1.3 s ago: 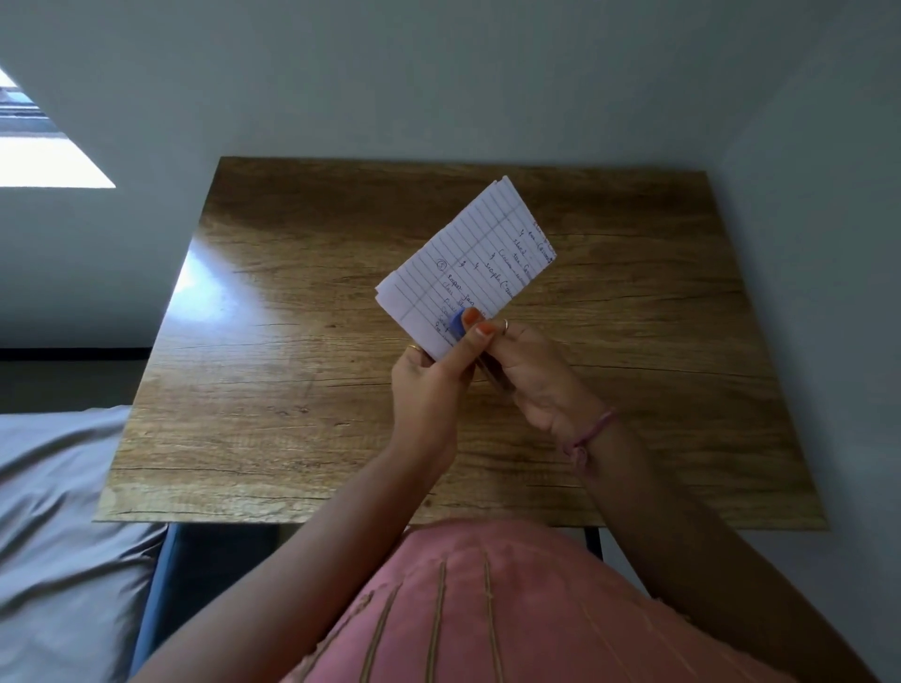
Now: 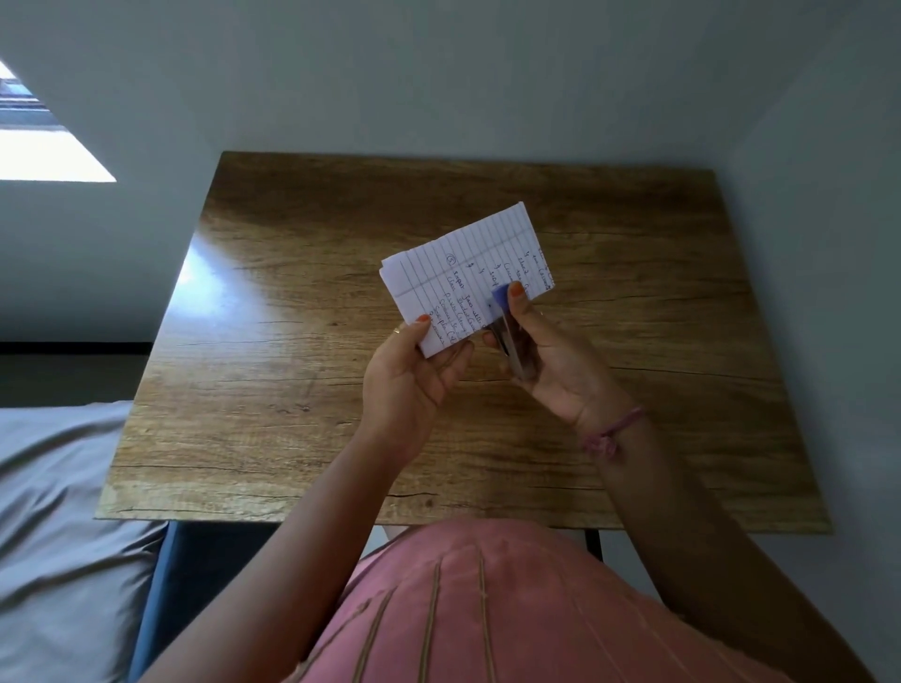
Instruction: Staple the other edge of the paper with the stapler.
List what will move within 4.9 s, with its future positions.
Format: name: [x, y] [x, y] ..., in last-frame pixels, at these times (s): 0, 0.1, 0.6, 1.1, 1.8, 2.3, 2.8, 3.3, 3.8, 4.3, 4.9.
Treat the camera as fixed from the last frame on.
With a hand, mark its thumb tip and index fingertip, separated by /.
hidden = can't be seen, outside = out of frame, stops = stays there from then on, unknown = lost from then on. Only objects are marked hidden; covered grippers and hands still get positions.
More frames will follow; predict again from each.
folded lined paper with handwriting: [467, 276] [466, 275] [455, 271] [459, 268] [452, 276] [452, 281] [458, 281] [457, 293] [417, 280] [373, 290] [376, 283]
small blue and metal stapler: [512, 331] [512, 330] [498, 325] [502, 327] [500, 333] [492, 338] [501, 336] [511, 331] [521, 321] [537, 286] [528, 268]
left hand: [426, 320]/[444, 298] [424, 318]/[441, 297] [489, 328]/[483, 304] [463, 298]/[464, 282] [466, 307]/[461, 288] [499, 312]/[461, 288] [485, 318]/[468, 286] [394, 308]/[398, 298] [368, 317]/[363, 308] [350, 327]/[340, 326] [352, 314]/[333, 313]
right hand: [505, 292]/[483, 307] [505, 290]/[484, 306] [487, 288]/[466, 296] [490, 287]/[472, 294] [489, 291]/[468, 300] [475, 299]/[465, 313] [487, 293]/[469, 308] [497, 284]/[479, 312] [517, 313]/[500, 306] [524, 285]/[548, 269] [512, 266]/[542, 254]

